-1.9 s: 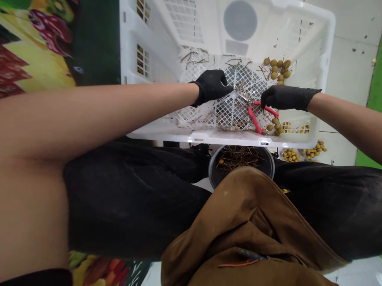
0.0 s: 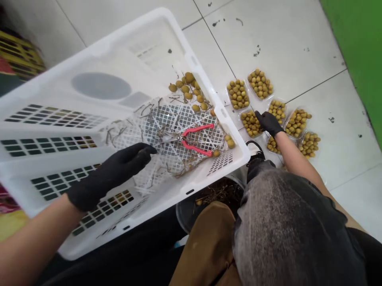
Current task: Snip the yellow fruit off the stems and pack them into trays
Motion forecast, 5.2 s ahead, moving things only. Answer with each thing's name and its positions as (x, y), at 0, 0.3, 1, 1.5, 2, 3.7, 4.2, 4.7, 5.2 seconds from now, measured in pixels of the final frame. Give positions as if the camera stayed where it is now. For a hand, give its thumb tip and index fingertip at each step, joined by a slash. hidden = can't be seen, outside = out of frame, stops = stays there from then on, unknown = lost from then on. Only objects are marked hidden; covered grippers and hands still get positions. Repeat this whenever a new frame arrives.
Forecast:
small yellow fruit: hidden (152, 148) (259, 115) hidden hidden hidden hidden hidden hidden
small yellow fruit: (216, 153) (216, 153) (216, 153) (216, 154) (216, 153) (279, 91) hidden hidden hidden
left hand: (153, 153)/(161, 148) (156, 145)/(162, 149) (231, 116)/(224, 114) (207, 155)/(218, 152) (203, 144)/(208, 144) (274, 77)/(254, 67) (190, 109)/(186, 97) (190, 108)/(190, 97) (192, 99)/(185, 90)
right hand: (253, 113)/(259, 121) (262, 121)/(260, 118) (254, 88)/(249, 103) (261, 120)/(263, 120) (258, 116)/(257, 116) (279, 71)/(264, 78) unknown

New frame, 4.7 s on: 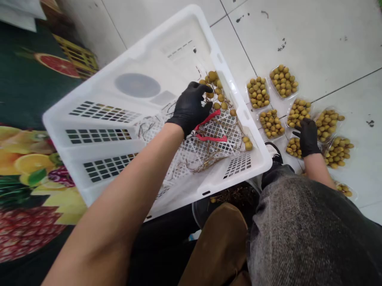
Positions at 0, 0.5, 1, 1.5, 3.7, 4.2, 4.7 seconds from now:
round yellow fruit: (209, 94) (208, 89) (221, 73) (170, 58) hidden hidden hidden
left hand: (210, 105)/(211, 94) (213, 96)/(207, 87) (237, 74)/(223, 75) (173, 79)/(155, 33) (188, 104)/(189, 100) (200, 94)/(195, 81) (204, 92)/(202, 89)
right hand: (300, 122)/(301, 120) (295, 113)/(291, 113) (234, 68)/(235, 58) (180, 13)/(190, 47) (315, 143)/(313, 149) (302, 136)/(301, 131) (277, 97)/(270, 99)

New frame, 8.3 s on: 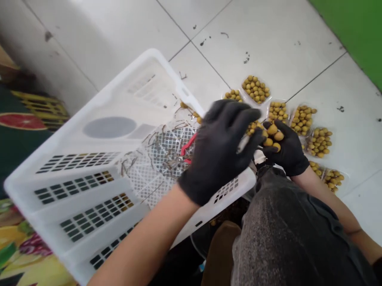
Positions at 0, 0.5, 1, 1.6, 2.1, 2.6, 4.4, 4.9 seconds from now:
round yellow fruit: hidden hidden (184, 103) (184, 103) (180, 103) (157, 127) hidden hidden
left hand: (254, 133)/(261, 120) (172, 152)/(171, 143) (167, 128)/(168, 124) (181, 110)/(180, 109) (178, 103)/(177, 104) (160, 127)/(152, 136) (189, 89)/(195, 74) (204, 127)/(194, 113)

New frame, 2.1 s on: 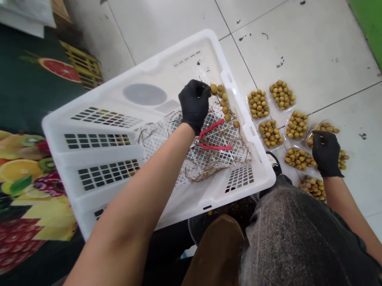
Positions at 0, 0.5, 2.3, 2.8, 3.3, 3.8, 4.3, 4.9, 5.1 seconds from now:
round yellow fruit: (214, 89) (211, 100) hidden hidden hidden hidden hidden hidden hidden
left hand: (211, 89)/(209, 89) (211, 101)/(200, 107) (250, 72)/(256, 60) (226, 117)/(221, 101) (226, 112)/(219, 104) (220, 114)/(216, 105) stops
right hand: (316, 135)/(312, 134) (201, 112)/(190, 102) unknown

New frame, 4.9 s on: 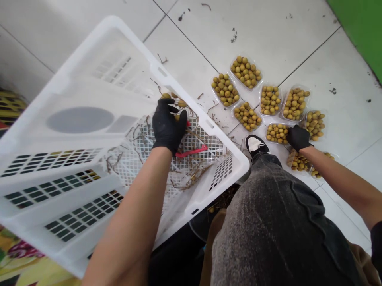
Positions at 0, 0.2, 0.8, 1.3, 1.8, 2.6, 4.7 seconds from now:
round yellow fruit: hidden hidden (164, 96) (161, 105) (158, 114) (180, 36) hidden
left hand: (185, 115)/(176, 104) (185, 115)/(176, 103) (171, 111)/(166, 103) (183, 106)/(174, 100) (146, 103)/(157, 112) (166, 131)/(151, 135) (121, 43)/(129, 16)
right hand: (290, 133)/(291, 133) (292, 132)/(293, 133) (293, 129)/(295, 132) (211, 149)/(193, 145) (209, 116)/(204, 112) (176, 26)/(162, 31) unknown

